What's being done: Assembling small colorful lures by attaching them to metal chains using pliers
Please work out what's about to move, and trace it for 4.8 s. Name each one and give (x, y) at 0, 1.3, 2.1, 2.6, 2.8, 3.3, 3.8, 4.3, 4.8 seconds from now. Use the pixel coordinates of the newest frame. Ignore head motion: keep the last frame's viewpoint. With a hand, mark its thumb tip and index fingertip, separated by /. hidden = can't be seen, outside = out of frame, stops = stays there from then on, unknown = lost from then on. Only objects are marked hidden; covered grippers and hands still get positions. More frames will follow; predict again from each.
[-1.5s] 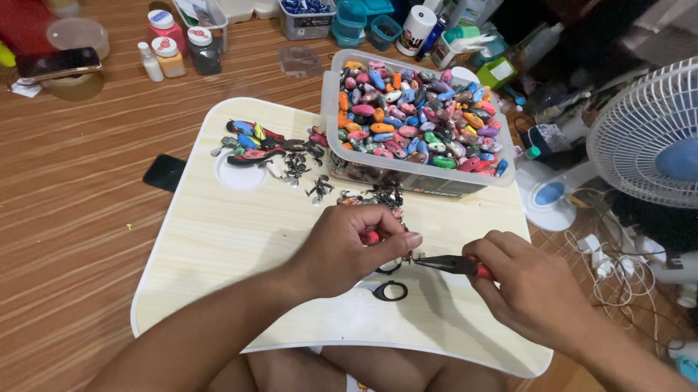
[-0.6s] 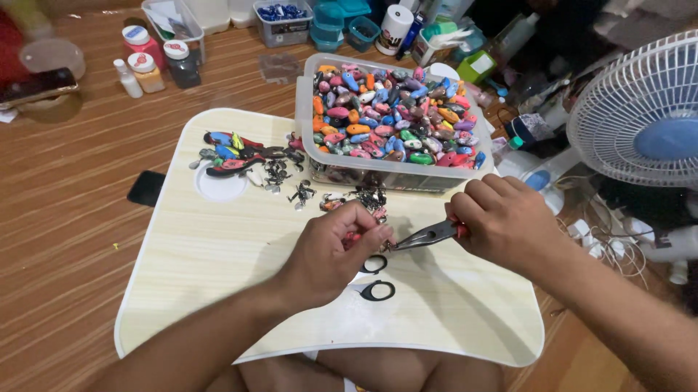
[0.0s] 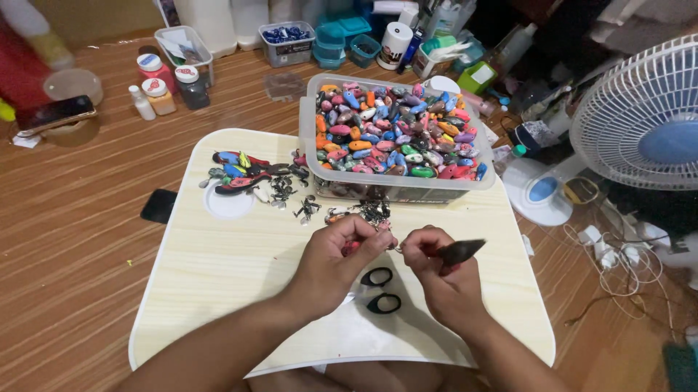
red-handled needle-nose pliers: (456, 253) (458, 291) (449, 284) (446, 276) (445, 276) (444, 273) (442, 270) stops
red lure with metal hook: (351, 247) (372, 274) (376, 282) (375, 279) (374, 281) (373, 279) (372, 281) (371, 276) (366, 272)
left hand: (391, 237)/(383, 252) (398, 285)/(416, 262) (397, 273)/(413, 256) (389, 270)/(406, 248) (391, 273)/(407, 250) (389, 270)/(403, 248) (392, 275)/(406, 251) (390, 268)/(403, 241) (386, 271)/(401, 243)
right hand: (405, 251)/(403, 249) (458, 307)/(445, 291) (457, 303)/(446, 284) (458, 296)/(451, 276) (453, 293)/(449, 274) (454, 288)/(454, 271) (463, 283)/(455, 251) (459, 282)/(452, 261) (460, 282)/(453, 255)

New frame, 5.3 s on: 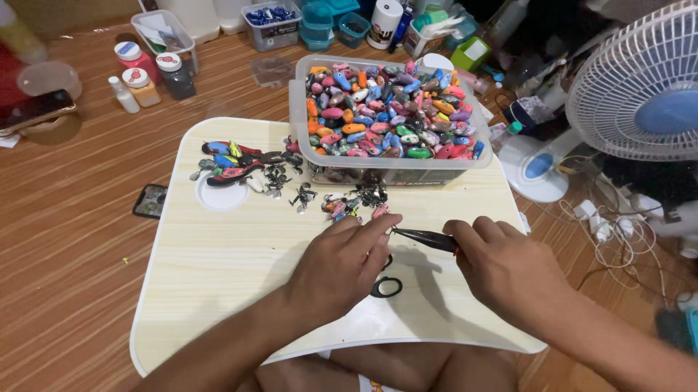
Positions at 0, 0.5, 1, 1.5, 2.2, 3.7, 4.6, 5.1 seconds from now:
red-handled needle-nose pliers: (442, 242) (424, 247) (413, 245) hidden hidden (391, 237) (469, 265) (496, 303)
red lure with metal hook: (362, 253) (357, 250) (357, 249) (353, 231) (359, 239) (334, 219) (377, 252) (411, 306)
left hand: (383, 248)/(396, 217) (385, 245)/(381, 230) (386, 248)/(383, 241) (382, 227)/(385, 217) (392, 230)/(398, 234) (367, 210)/(366, 219) (415, 257)/(414, 258) (465, 312)/(458, 307)
right hand: (460, 253)/(454, 228) (429, 262)/(427, 236) (421, 253)/(414, 230) (406, 211)/(401, 225) (405, 205)/(401, 218) (392, 222)/(393, 215) (487, 288)/(487, 282) (512, 323)/(520, 316)

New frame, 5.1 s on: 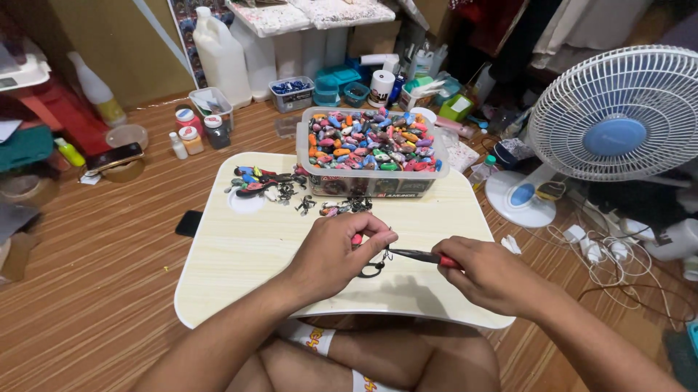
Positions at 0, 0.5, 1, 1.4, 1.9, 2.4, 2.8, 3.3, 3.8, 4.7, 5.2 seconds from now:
red-handled needle-nose pliers: (432, 258) (435, 265) (430, 265) (427, 260) (450, 278) (452, 233) (446, 224) (448, 235) (450, 230) (448, 222) (437, 213)
red lure with metal hook: (357, 238) (366, 251) (368, 251) (362, 246) (366, 248) (370, 248) (368, 238) (351, 216) (365, 205) (366, 206) (366, 216)
left hand: (389, 239)/(389, 242) (399, 248)/(398, 253) (398, 249)/(396, 257) (391, 245)/(389, 254) (395, 245)/(391, 252) (404, 244)/(398, 252) (398, 229)/(402, 239) (392, 209)/(393, 221) (405, 200)/(400, 219) (401, 195)/(398, 207) (394, 203)/(394, 216)
right hand: (443, 272)/(450, 268) (450, 277)/(454, 277) (439, 276)/(445, 276) (437, 268)/(441, 269) (412, 278)/(411, 267) (427, 246)/(420, 252) (418, 239)/(411, 246) (466, 247)/(455, 232) (466, 238)/(460, 220) (462, 229)/(467, 220) (447, 197)/(462, 193)

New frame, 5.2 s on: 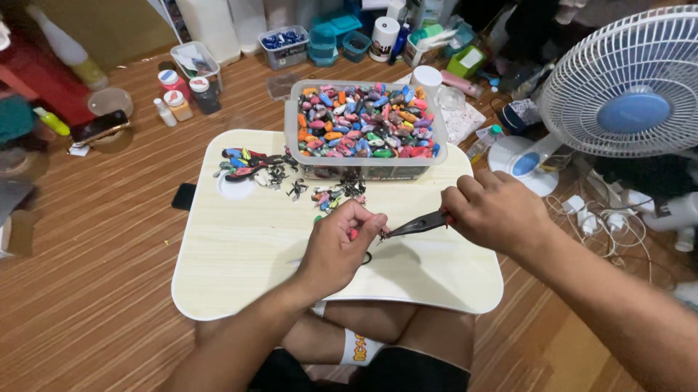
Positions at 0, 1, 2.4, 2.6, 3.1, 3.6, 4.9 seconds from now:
red-handled needle-nose pliers: (432, 221) (410, 218) (429, 235) stops
red lure with metal hook: (352, 233) (315, 227) (348, 196) (351, 186) (330, 181) (321, 179) (337, 195)
left hand: (383, 221)/(383, 233) (347, 213)/(350, 209) (354, 205)/(352, 185) (357, 199)/(358, 180) (322, 183)/(332, 169) (309, 177)/(325, 163) (322, 192)/(338, 184)
right hand: (444, 203)/(461, 200) (411, 233)/(416, 217) (390, 195)/(376, 192) (367, 182)/(355, 178) (355, 194)/(350, 180) (347, 215)/(346, 198) (345, 213)/(346, 204)

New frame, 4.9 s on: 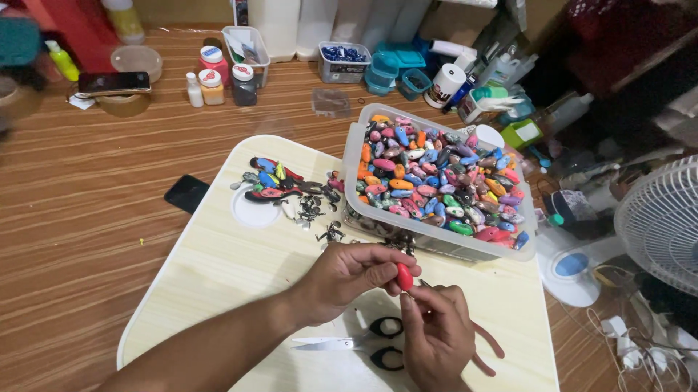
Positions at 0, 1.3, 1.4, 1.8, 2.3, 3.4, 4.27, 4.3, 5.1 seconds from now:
left hand: (393, 274)/(413, 265) (394, 278)/(413, 270) (393, 276)/(413, 267) (393, 279)/(413, 269) (392, 284)/(408, 275) (404, 300)/(394, 276) (406, 291)/(413, 270) (406, 294)/(416, 273) (393, 281)/(407, 267)
right hand: (404, 301)/(409, 290) (410, 302)/(412, 292) (411, 301)/(412, 293) (411, 302)/(414, 292) (405, 305)/(405, 296) (390, 311)/(391, 299) (413, 296)/(416, 275) (416, 296)/(420, 273) (399, 293)/(410, 261)

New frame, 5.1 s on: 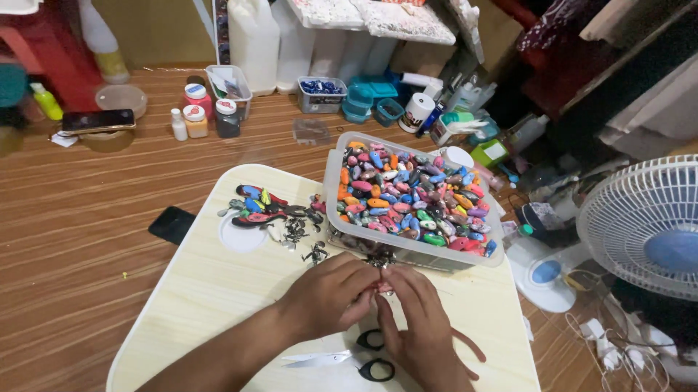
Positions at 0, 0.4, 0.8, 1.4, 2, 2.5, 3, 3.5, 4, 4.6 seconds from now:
red lure with metal hook: (381, 285) (368, 287) (363, 289) (367, 294) (367, 292) (388, 281) (394, 282) (390, 285) (393, 283) (389, 295)
left hand: (371, 292)/(382, 278) (368, 295)/(374, 282) (370, 294)/(370, 285) (378, 305)/(379, 294) (376, 303)/(375, 291) (376, 286)/(376, 271) (367, 282)/(378, 267) (376, 286)/(380, 283) (376, 290)/(379, 284) (378, 288)/(391, 270)
right hand: (378, 304)/(384, 272) (380, 300)/(383, 279) (383, 296)/(383, 285) (388, 304)/(387, 295) (399, 304)/(400, 299) (398, 295)/(397, 275) (400, 294)/(399, 275) (401, 296)/(401, 278) (409, 289)/(408, 283) (400, 298)/(396, 290)

